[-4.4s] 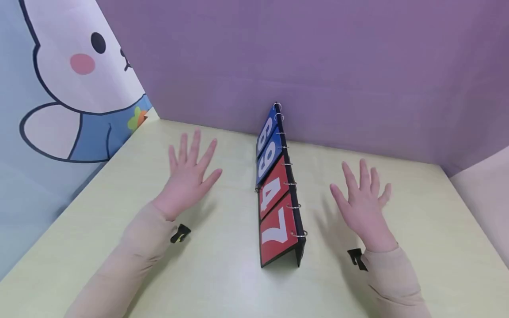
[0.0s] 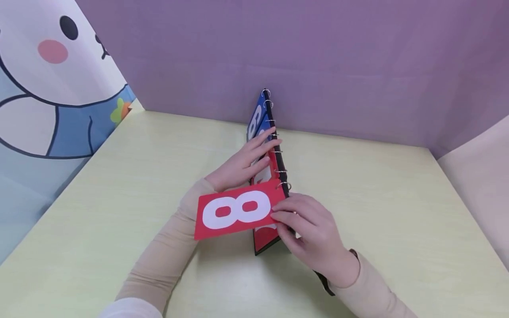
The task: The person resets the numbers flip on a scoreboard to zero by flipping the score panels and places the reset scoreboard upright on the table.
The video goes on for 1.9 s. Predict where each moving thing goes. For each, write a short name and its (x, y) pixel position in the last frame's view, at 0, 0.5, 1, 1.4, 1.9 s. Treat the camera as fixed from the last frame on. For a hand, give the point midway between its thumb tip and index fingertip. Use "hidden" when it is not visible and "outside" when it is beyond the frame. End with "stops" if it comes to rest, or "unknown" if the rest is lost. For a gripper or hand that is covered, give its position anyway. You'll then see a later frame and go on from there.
red 7/8 number card: (237, 210) (245, 220) (265, 224) stops
right hand: (271, 220) (273, 233) (281, 238) (283, 215) (288, 204)

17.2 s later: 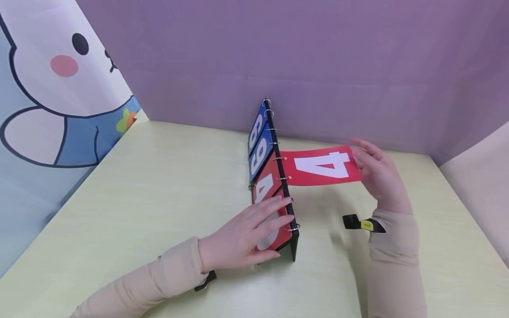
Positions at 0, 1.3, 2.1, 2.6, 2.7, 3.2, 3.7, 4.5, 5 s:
red 4/5 number card: (320, 166) (263, 143) (263, 184) stops
red 5/6 number card: hidden hidden hidden hidden hidden hidden (297, 185) (303, 182) (305, 177)
right hand: (348, 144) (278, 172) (277, 175) (283, 175) (283, 177) (282, 181) (297, 184) (312, 180) (316, 173)

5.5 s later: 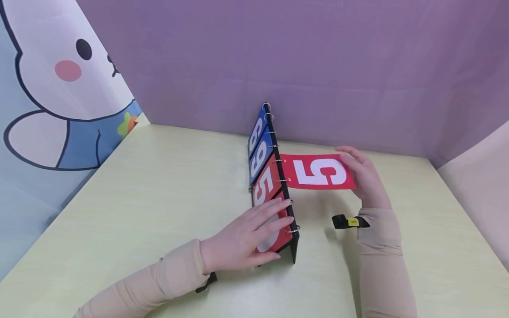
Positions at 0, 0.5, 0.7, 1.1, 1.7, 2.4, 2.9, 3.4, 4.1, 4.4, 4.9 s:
red 5/6 number card: (317, 171) (322, 156) (323, 151) (315, 144) (252, 153) (252, 187) (265, 185) stops
right hand: (335, 152) (351, 136) (344, 137) (304, 155) (277, 176) (275, 183) (295, 170) (292, 182) (293, 184) (303, 181) (303, 182)

